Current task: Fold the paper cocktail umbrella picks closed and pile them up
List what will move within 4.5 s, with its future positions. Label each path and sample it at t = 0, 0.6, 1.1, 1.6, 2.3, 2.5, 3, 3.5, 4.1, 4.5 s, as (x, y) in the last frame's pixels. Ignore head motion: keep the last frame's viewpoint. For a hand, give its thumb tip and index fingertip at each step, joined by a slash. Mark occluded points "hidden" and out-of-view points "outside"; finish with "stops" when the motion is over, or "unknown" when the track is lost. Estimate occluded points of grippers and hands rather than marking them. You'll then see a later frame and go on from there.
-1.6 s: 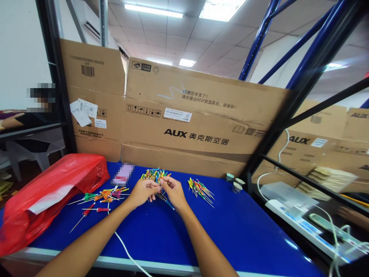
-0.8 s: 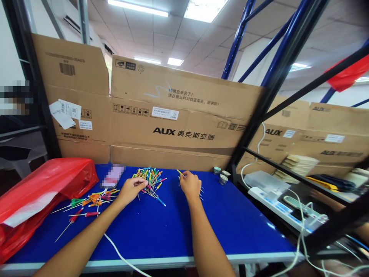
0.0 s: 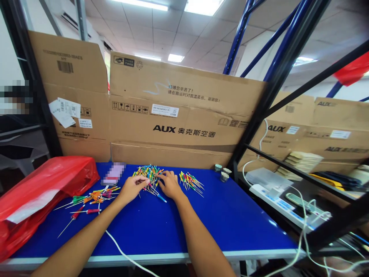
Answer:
blue paper umbrella pick: hidden hidden (173, 177) (166, 177) (155, 179) (155, 180) (155, 175) (148, 174) (152, 178) (152, 175)
left hand: (150, 180)/(150, 181) (149, 180)/(150, 182) (150, 180)/(151, 182) (149, 180)/(150, 181) (150, 183)/(152, 182) (151, 183)/(151, 182) (147, 178)/(148, 178) (145, 173)/(146, 176) (153, 183)/(151, 184) (151, 180)/(150, 183)
right hand: (160, 181)/(157, 175) (171, 181)/(168, 177) (173, 178)/(170, 175) (162, 176)/(163, 177) (152, 181)/(151, 179) (151, 182)/(151, 181) (159, 175)/(160, 175) (150, 182)/(148, 184) (153, 177)/(154, 181) (155, 175)/(156, 178)

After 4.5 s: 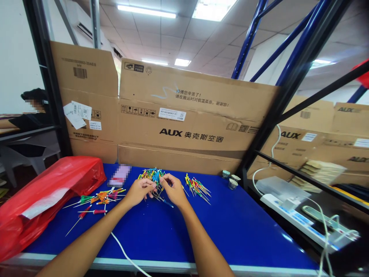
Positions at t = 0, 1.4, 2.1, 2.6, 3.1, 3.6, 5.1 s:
blue paper umbrella pick: (157, 178) (158, 179) (155, 177) (152, 179) (149, 175) (151, 175) (160, 179)
left hand: (157, 184)/(156, 186) (158, 185)/(159, 187) (150, 175)/(152, 176) (153, 178)/(153, 179) (149, 174)/(146, 176) (150, 175)/(147, 177) (159, 187)/(160, 187)
right hand: (161, 179)/(161, 182) (158, 180)/(157, 178) (155, 181)/(155, 181) (150, 187)/(149, 190) (151, 202)/(148, 200) (154, 192)/(152, 193) (162, 176)/(162, 177)

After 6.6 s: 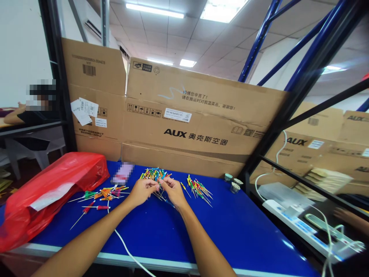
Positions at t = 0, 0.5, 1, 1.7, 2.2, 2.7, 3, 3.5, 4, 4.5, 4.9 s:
blue paper umbrella pick: (161, 179) (178, 173) (188, 178) hidden hidden hidden hidden hidden hidden hidden hidden
pink paper umbrella pick: hidden (170, 181) (170, 181) (170, 181) (172, 180) (173, 179) (162, 181) (163, 184) (154, 173) (159, 181) (160, 181)
left hand: (159, 185)/(159, 188) (159, 182)/(160, 182) (158, 182)/(158, 183) (158, 183)/(159, 184) (159, 185)/(160, 186) (159, 185)/(160, 185) (160, 189)/(162, 180) (157, 186)/(160, 186) (153, 175)/(155, 178) (159, 183)/(159, 185) (161, 184)/(160, 186)
right hand: (160, 180)/(161, 187) (174, 174)/(172, 178) (179, 183)/(179, 180) (173, 185)/(170, 177) (174, 184)/(173, 181) (175, 182)/(174, 178) (162, 182)/(162, 176) (161, 185)/(162, 185) (153, 202)/(153, 200) (160, 182)/(161, 185) (161, 182)/(161, 185)

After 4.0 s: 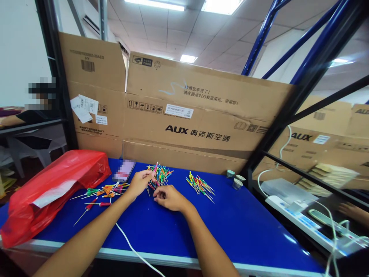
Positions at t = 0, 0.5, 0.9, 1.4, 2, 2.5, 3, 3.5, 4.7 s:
pink paper umbrella pick: (156, 170) (162, 178) (163, 178) (162, 175) (161, 175) (159, 170) (163, 176) (163, 174) (158, 178)
left hand: (155, 172)/(157, 175) (161, 179)/(162, 182) (163, 181)/(163, 183) (162, 180)/(161, 183) (161, 179)/(162, 182) (159, 175)/(161, 178) (163, 181)/(164, 186) (163, 179)/(164, 183) (157, 171)/(158, 170)
right hand: (156, 198)/(155, 197) (163, 179)/(163, 182) (164, 179)/(164, 181) (165, 177)/(166, 181) (166, 176)/(166, 179) (161, 177)/(158, 175) (163, 178)/(162, 174) (163, 178)/(162, 180) (158, 181)/(156, 184)

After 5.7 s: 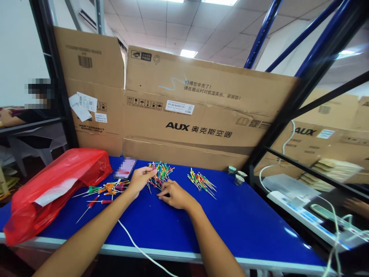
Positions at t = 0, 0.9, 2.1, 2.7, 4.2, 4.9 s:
pink paper umbrella pick: (155, 171) (163, 179) (163, 178) (177, 168) hidden hidden
yellow paper umbrella pick: hidden hidden hidden (174, 189) (172, 181) (166, 179)
left hand: (158, 170)/(157, 172) (164, 185)/(161, 184) (165, 181)/(163, 184) (165, 180)/(166, 177) (164, 186)/(167, 182) (160, 180)/(162, 180)
right hand: (162, 197)/(157, 198) (166, 176)/(164, 175) (163, 177)/(161, 180) (178, 168)/(175, 168) (171, 183)/(168, 182) (173, 178)/(172, 177)

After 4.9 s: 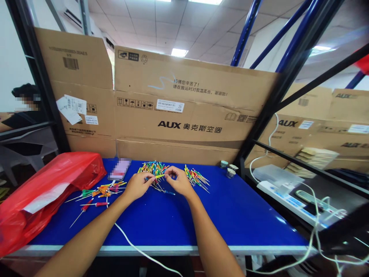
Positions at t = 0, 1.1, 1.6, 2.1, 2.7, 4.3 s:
yellow paper umbrella pick: (160, 176) (158, 175) (156, 172) (157, 170) (153, 165) (152, 174)
left hand: (155, 178)/(156, 178) (158, 178)/(158, 181) (155, 173)/(156, 176) (155, 173)/(156, 176) (153, 170)/(155, 172) (150, 167)/(152, 165)
right hand: (167, 175)/(166, 175) (161, 177)/(160, 178) (161, 174)/(160, 175) (162, 176)/(162, 177) (155, 174)/(153, 168) (152, 176)/(151, 177)

